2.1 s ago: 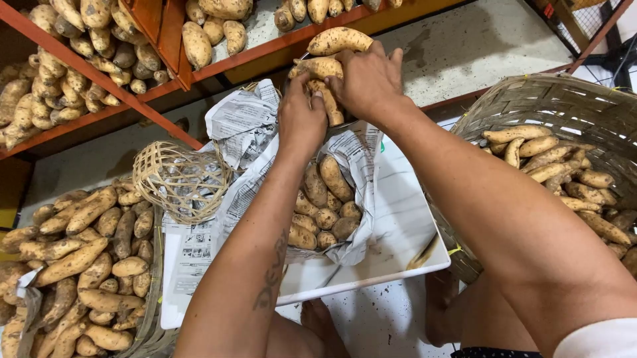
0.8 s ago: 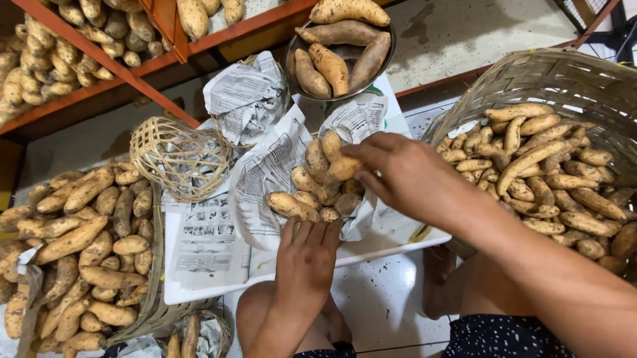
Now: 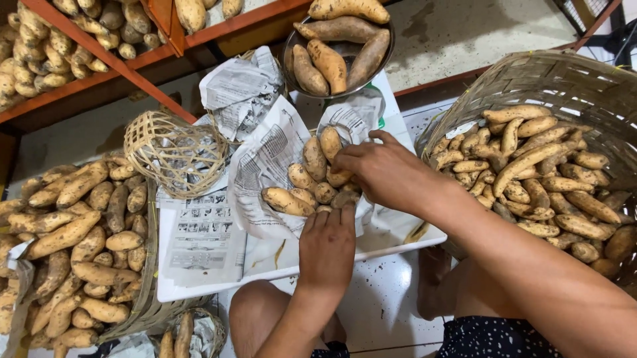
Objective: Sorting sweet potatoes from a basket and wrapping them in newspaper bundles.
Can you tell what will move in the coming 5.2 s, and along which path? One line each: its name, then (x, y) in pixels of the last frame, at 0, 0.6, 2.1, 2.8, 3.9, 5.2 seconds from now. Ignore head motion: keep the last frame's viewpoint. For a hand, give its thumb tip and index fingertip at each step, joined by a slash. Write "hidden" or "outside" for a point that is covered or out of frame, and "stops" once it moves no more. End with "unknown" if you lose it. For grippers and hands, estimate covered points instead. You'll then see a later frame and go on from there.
short tan sweet potato: (340, 175) (356, 175) (367, 174) (366, 175) (370, 167) hidden
large speckled yellow sweet potato: (348, 9) (348, 9) (348, 9) (348, 9) (337, 1) (376, 164)
newspaper-lined basket of sweet potatoes: (309, 181) (326, 182) (336, 182) (334, 184) stops
left hand: (344, 222)/(349, 209) (360, 220)/(366, 213) (360, 235)/(361, 207) (323, 182)/(309, 153) (316, 66)/(328, 42) (334, 178)/(347, 162)
right hand: (357, 180)/(338, 171) (384, 173)/(348, 162) (384, 178)/(359, 161) (386, 179)/(367, 164) (356, 16)/outside (374, 191)/(365, 154)

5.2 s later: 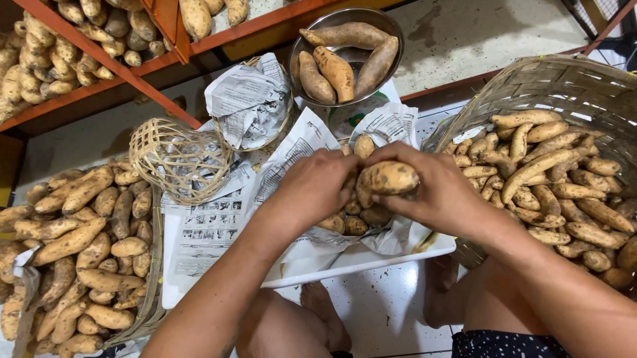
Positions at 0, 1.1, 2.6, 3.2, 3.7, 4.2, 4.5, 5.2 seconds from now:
large speckled yellow sweet potato: (387, 179) (377, 200) (361, 212) (357, 216) (364, 214) (387, 204) stops
left hand: (343, 190)/(355, 172) (358, 217)/(364, 185) (342, 186)/(347, 184) (339, 191)/(346, 192) (337, 188)/(344, 187) (341, 186)/(350, 180) (334, 121)/(342, 113) (317, 102)/(321, 75)
right hand: (384, 203)/(375, 166) (392, 221)/(373, 193) (376, 224)/(362, 203) (371, 219)/(362, 208) (383, 207)/(367, 199) (369, 190)/(362, 182) (352, 86)/(352, 66) (325, 64)/(335, 49)

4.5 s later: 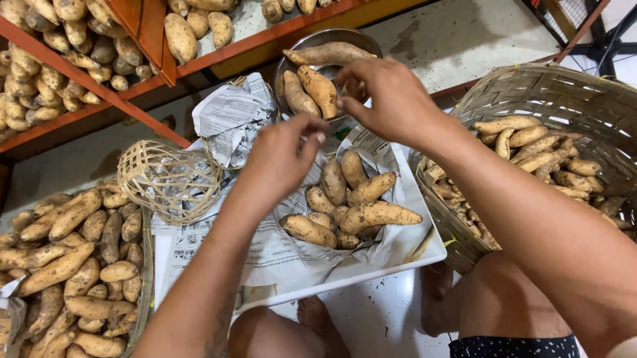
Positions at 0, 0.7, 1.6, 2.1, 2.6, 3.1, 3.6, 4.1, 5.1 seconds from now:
orange sweet potato: (318, 91) (316, 88) (349, 67) (347, 225) (361, 247) (359, 205) (341, 210) (321, 213) (316, 201)
left hand: (321, 138)/(329, 129) (305, 118)/(307, 92) (307, 124)/(300, 95) (304, 207)/(301, 163) (312, 252)/(316, 225) (315, 255)/(319, 219) (321, 253)/(298, 203) (316, 243)/(284, 181) (314, 238)/(283, 175)
right hand: (337, 103)/(336, 84) (311, 82)/(320, 67) (363, 66)/(353, 56) (367, 234)/(326, 230) (385, 251)/(331, 245) (365, 214)/(364, 193) (354, 223)/(336, 197) (323, 194)/(299, 204) (316, 184)/(300, 180)

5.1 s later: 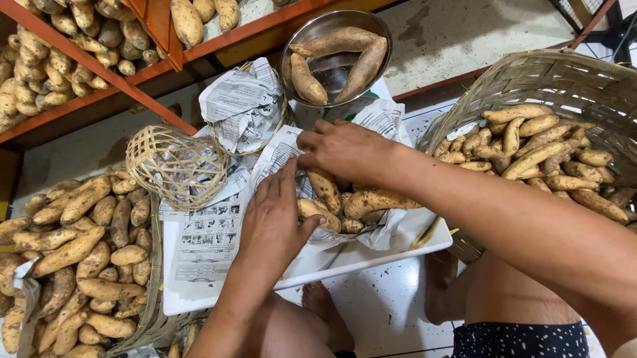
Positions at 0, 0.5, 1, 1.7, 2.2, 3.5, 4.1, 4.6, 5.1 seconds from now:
orange sweet potato: (322, 185) (318, 176) (316, 170) (319, 169) (328, 153) stops
small brown sweet potato: (308, 80) (308, 80) (308, 80) (308, 80) (299, 75) (332, 188) (335, 189) (336, 188) (344, 177)
thick brown sweet potato: (362, 70) (362, 70) (362, 70) (362, 70) (362, 70) (362, 70) (362, 70) (362, 70) (353, 80)
left hand: (321, 222)/(290, 158) (319, 225)/(292, 159) (323, 225)/(299, 161) (329, 204)/(313, 152) (323, 185)/(314, 153) (312, 184)/(311, 147) (315, 183)/(315, 150) (315, 186)/(310, 154) (316, 180)/(315, 145)
right hand: (323, 169)/(307, 164) (322, 154)/(306, 149) (334, 144)/(318, 144) (327, 158)/(320, 144) (294, 94)/(308, 60) (350, 182)/(333, 165) (353, 186)/(340, 170) (345, 183)/(338, 170) (349, 93)/(339, 67)

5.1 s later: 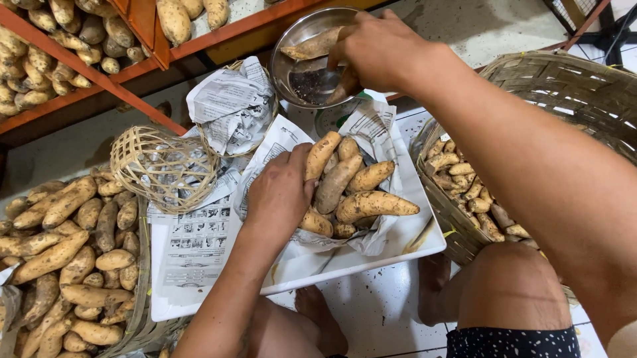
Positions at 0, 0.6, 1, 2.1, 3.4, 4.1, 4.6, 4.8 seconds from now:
thick brown sweet potato: (346, 84) (307, 70) (312, 198) (330, 225) (339, 188) (331, 235) (336, 242) (340, 236)
left hand: (309, 185)/(307, 149) (308, 200)/(310, 147) (280, 199)/(280, 154) (290, 202)/(291, 158) (299, 230)/(311, 184) (285, 222)/(302, 208) stops
right hand: (343, 95)/(333, 68) (298, 65)/(328, 66) (325, 218)/(319, 185) (354, 234)/(343, 208) (343, 215)/(328, 187) (347, 230)/(333, 226) (362, 245)/(337, 234) (362, 241)/(347, 225)

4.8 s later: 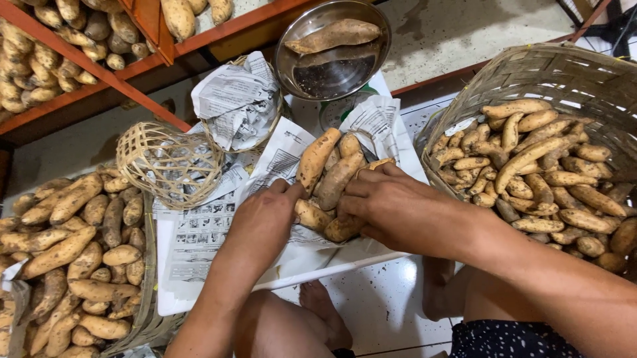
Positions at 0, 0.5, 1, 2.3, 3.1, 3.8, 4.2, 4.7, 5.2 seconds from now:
long tapered brown sweet potato: (332, 36) (332, 36) (318, 38) (325, 203) (326, 210) (337, 185) (339, 193) stops
left hand: (290, 217)/(301, 198) (294, 211)/(300, 189) (320, 135)/(322, 112) (340, 233)/(319, 171) (315, 203)/(312, 188) (332, 218)/(333, 170) (333, 227)/(337, 179) stops
right hand: (366, 233)/(351, 217) (353, 168)/(348, 151) (347, 36)/(329, 14) (348, 200)/(321, 187) (359, 193)/(322, 196) (357, 162)/(336, 146) (365, 173)/(358, 160) (375, 234)/(356, 219) (391, 224)/(363, 193)

